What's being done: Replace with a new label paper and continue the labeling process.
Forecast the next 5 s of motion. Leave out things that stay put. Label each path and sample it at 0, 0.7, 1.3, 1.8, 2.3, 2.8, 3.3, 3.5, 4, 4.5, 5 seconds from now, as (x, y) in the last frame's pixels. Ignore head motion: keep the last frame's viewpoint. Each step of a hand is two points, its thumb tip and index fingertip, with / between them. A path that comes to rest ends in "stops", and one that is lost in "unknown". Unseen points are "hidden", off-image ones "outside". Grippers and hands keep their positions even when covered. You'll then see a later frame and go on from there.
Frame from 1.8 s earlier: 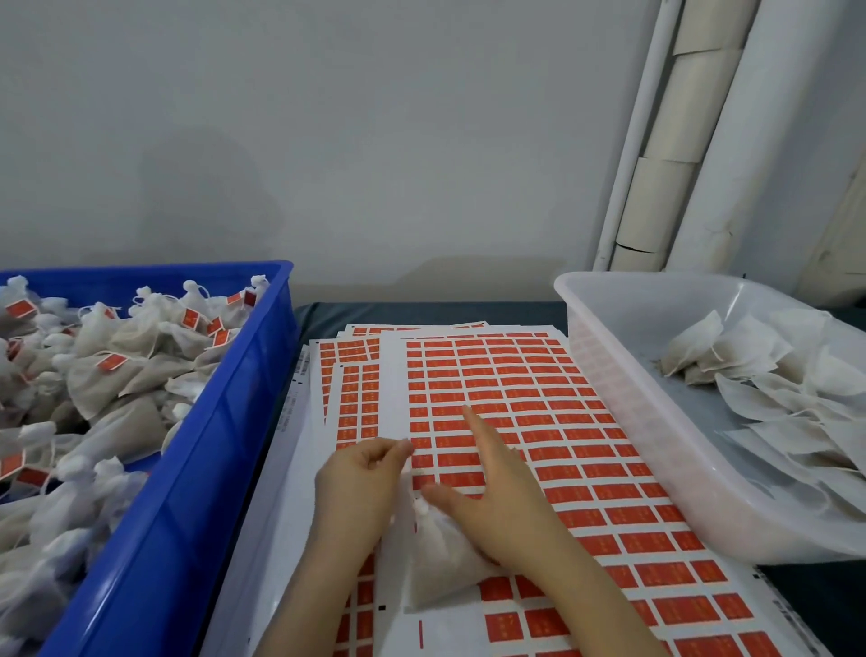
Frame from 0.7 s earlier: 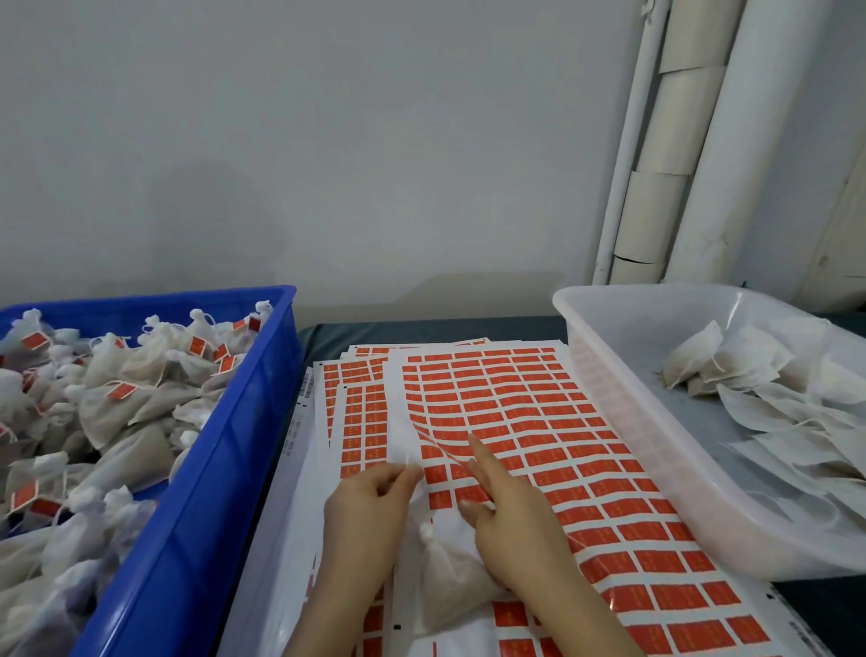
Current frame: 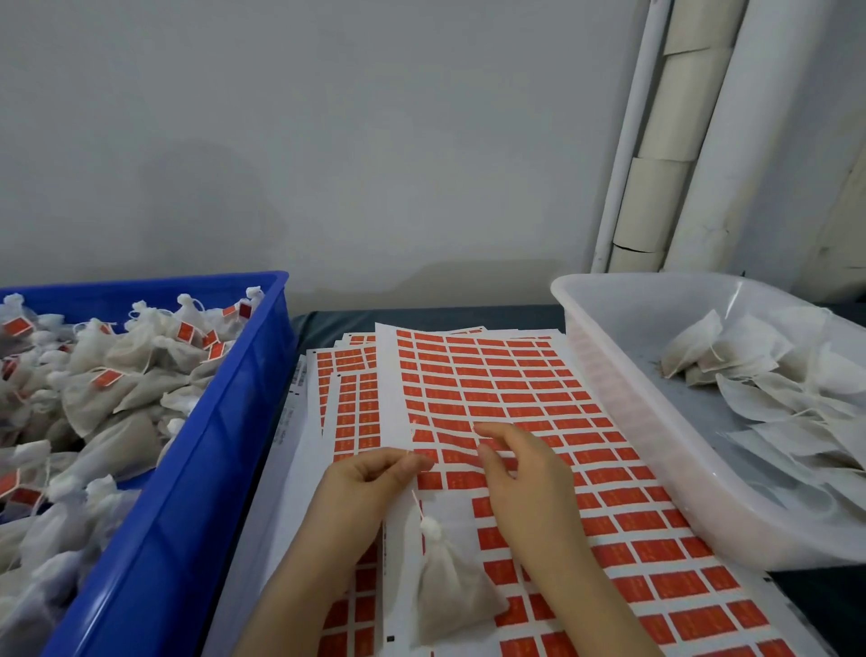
sheet of red labels: (525, 454) (533, 454) (535, 454) (542, 455) (542, 455) (546, 452) (527, 452) (531, 456) (540, 450) (548, 448) (550, 449)
white drawstring tea bag: (452, 588) (464, 574) (466, 575) (473, 580) (478, 577) (495, 582) (459, 585) (464, 587) (476, 577) (487, 577) (492, 575)
left hand: (414, 451)/(429, 460) (417, 447)/(434, 446) (423, 449)/(439, 434) (430, 452)/(447, 438) (432, 448)/(446, 434) (445, 456)/(457, 449) (417, 451)/(432, 452) (414, 464)/(426, 467) (428, 443)/(441, 449) (436, 449)/(445, 453) (434, 448)/(449, 451)
right hand: (473, 439)/(475, 415) (420, 470)/(435, 433) (431, 460)/(437, 447) (440, 456)/(433, 447) (458, 444)/(450, 451) (475, 436)/(477, 416) (426, 482)/(449, 420) (433, 492)/(448, 439) (435, 455)/(435, 427) (451, 451)/(451, 449) (459, 447)/(461, 449)

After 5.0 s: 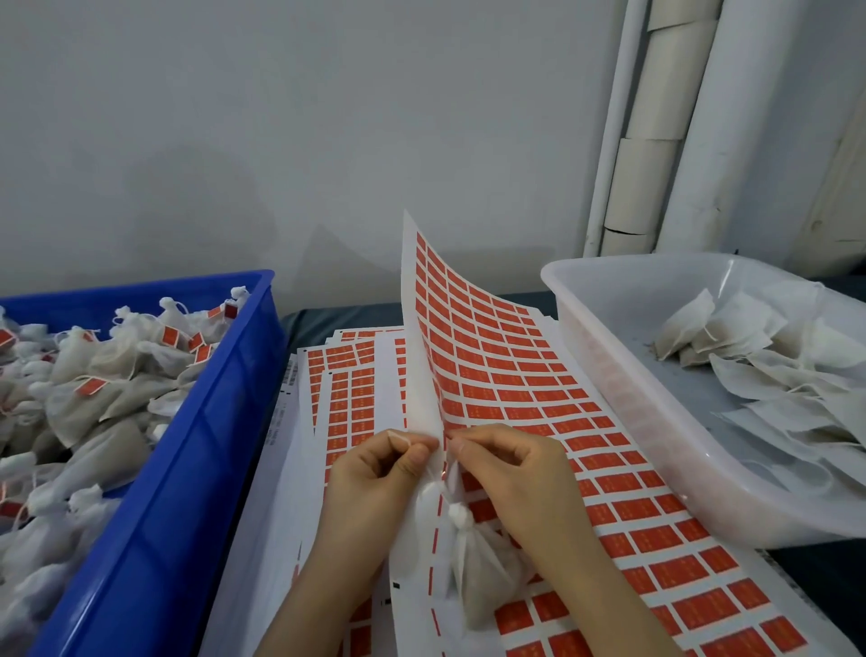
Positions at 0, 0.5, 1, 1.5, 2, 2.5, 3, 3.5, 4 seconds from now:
white drawstring tea bag: (486, 566) (486, 564) (491, 553) (484, 549) (484, 549) (483, 552) (480, 562) stops
small red label: (457, 446) (459, 442) (480, 441) (492, 413) (479, 419) (445, 435) (432, 451) (424, 456) (437, 439)
left hand: (423, 441)/(439, 444) (425, 437)/(439, 441) (409, 439)/(413, 455) (413, 433)/(415, 433) (401, 422)/(414, 414) (423, 425)/(447, 414) (415, 425)/(438, 415) (415, 428)/(440, 420) (443, 444)/(452, 413)
right hand: (449, 439)/(450, 441) (453, 436)/(462, 449) (491, 423)/(494, 437) (504, 404)/(497, 411) (476, 417)/(477, 415) (451, 427)/(453, 396) (429, 442)/(440, 392) (423, 446)/(435, 394) (435, 437)/(445, 397)

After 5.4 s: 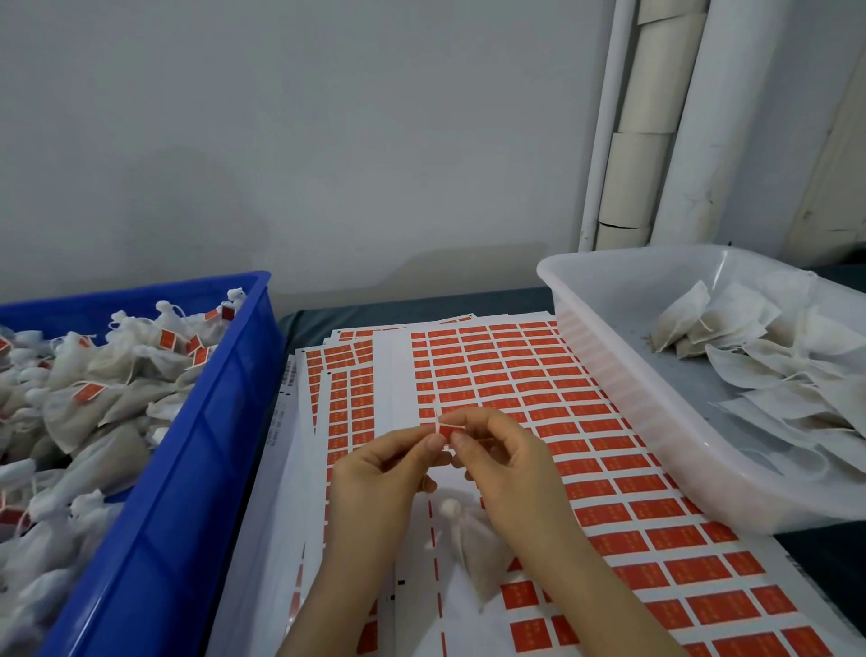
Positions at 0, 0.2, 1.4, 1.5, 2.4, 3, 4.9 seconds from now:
white drawstring tea bag: (479, 549) (478, 547) (476, 545) (476, 544) (474, 543) (475, 547) (395, 464)
small red label: (448, 432) (447, 431) (447, 427) (449, 426) (445, 430) (418, 449) hidden
left hand: (438, 439)/(442, 423) (432, 438)/(440, 422) (433, 432)/(450, 430) (433, 430)/(446, 418) (433, 427)/(440, 412) (405, 432)/(420, 438) (398, 462)/(376, 438)
right hand: (446, 427)/(439, 420) (444, 429)/(454, 391) (455, 422)/(484, 406) (460, 411)/(473, 405) (451, 424)/(453, 425) (464, 409)/(447, 425) (395, 396)/(382, 399)

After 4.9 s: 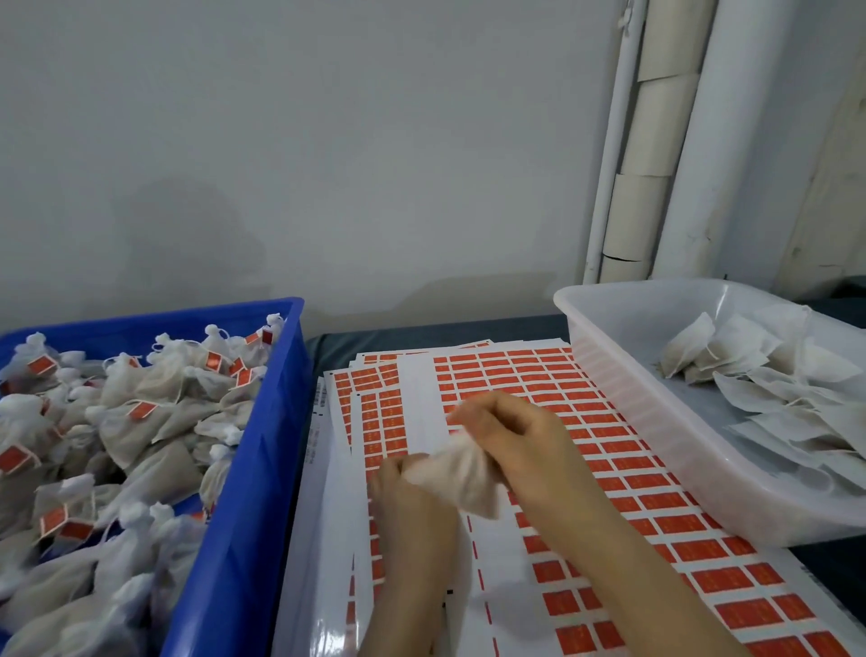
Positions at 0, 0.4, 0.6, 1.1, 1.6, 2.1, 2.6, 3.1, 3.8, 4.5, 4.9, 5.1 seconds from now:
sheet of red labels: (558, 461) (560, 469) (559, 472) (566, 481) (565, 483) (564, 480) (573, 484) (560, 462) stops
white drawstring tea bag: hidden hidden hidden hidden hidden (748, 407) (731, 352) (509, 468) (480, 490) (491, 484) (490, 481) (484, 482)
left hand: (434, 480)/(414, 457) (477, 475)/(427, 443) (477, 479)/(429, 433) (456, 468)/(435, 421) (439, 472)/(442, 446) (453, 468)/(431, 436) (506, 501)/(489, 488) (499, 449)/(491, 430) (469, 440)/(468, 455) (484, 445)/(480, 450) (484, 449)/(488, 440) (534, 474)/(510, 429)

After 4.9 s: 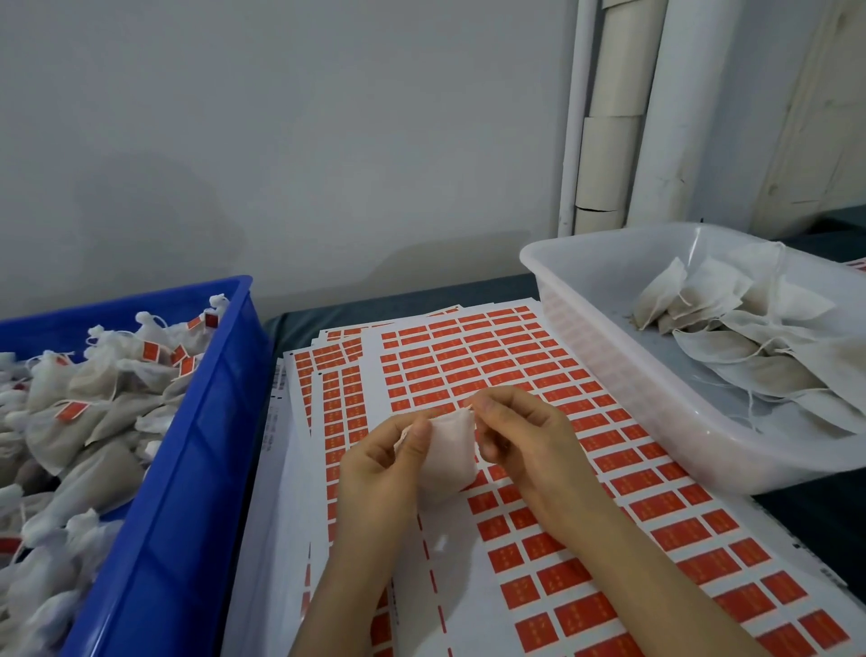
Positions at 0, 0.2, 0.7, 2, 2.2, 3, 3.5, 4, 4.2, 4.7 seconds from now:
white drawstring tea bag: (444, 455) (437, 457) (454, 475) (424, 458) (437, 453) (435, 417) (420, 417) (435, 449) (426, 445) (418, 442)
left hand: (434, 422)/(442, 412) (488, 445)/(463, 397) (457, 428)/(457, 436) (462, 428)/(442, 418) (462, 430)/(433, 418) (414, 404)/(437, 406) (432, 411)/(438, 414) (440, 441)/(447, 438) (441, 446)/(423, 419) (410, 435)/(419, 448)
right hand: (473, 401)/(456, 403) (459, 410)/(446, 410) (489, 390)/(471, 400) (456, 431)/(450, 437) (466, 418)/(469, 426) (434, 445)/(437, 450) (429, 458)/(438, 461) (433, 469)/(424, 465) (432, 461)/(433, 465) (431, 483)/(430, 470)

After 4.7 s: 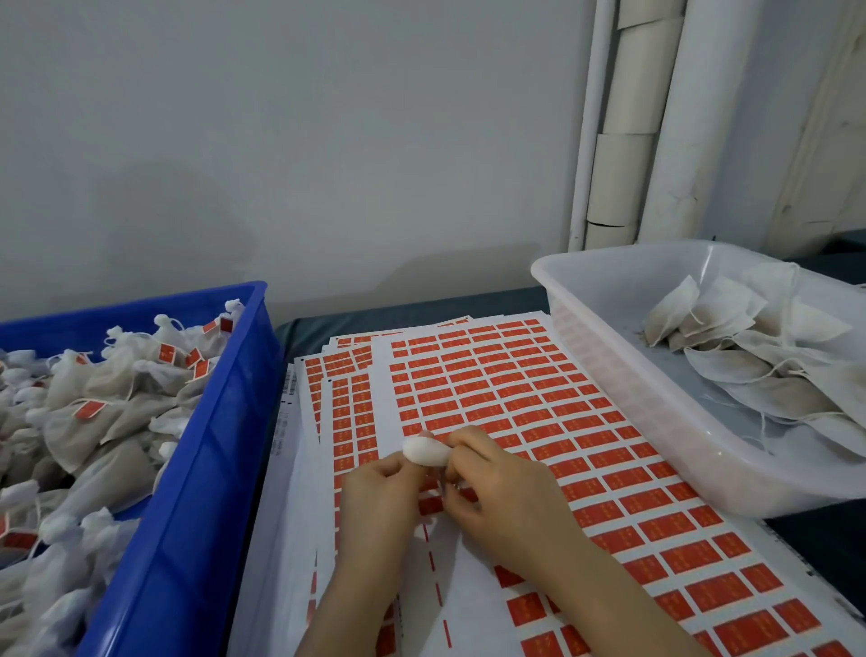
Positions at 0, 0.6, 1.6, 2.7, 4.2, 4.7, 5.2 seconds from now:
white drawstring tea bag: (426, 452) (428, 447) (453, 477) (419, 527) (465, 542) (420, 514) (389, 539)
left hand: (418, 445)/(427, 458) (433, 425)/(450, 427) (441, 439)/(452, 441) (420, 434)/(436, 437) (481, 452)/(502, 450) (410, 430)/(424, 433) (367, 441)/(368, 450)
right hand: (439, 495)/(438, 481) (437, 462)/(441, 463) (463, 440)/(444, 416) (419, 476)/(405, 470) (491, 418)/(476, 427) (416, 497)/(436, 422) (416, 521)/(440, 420)

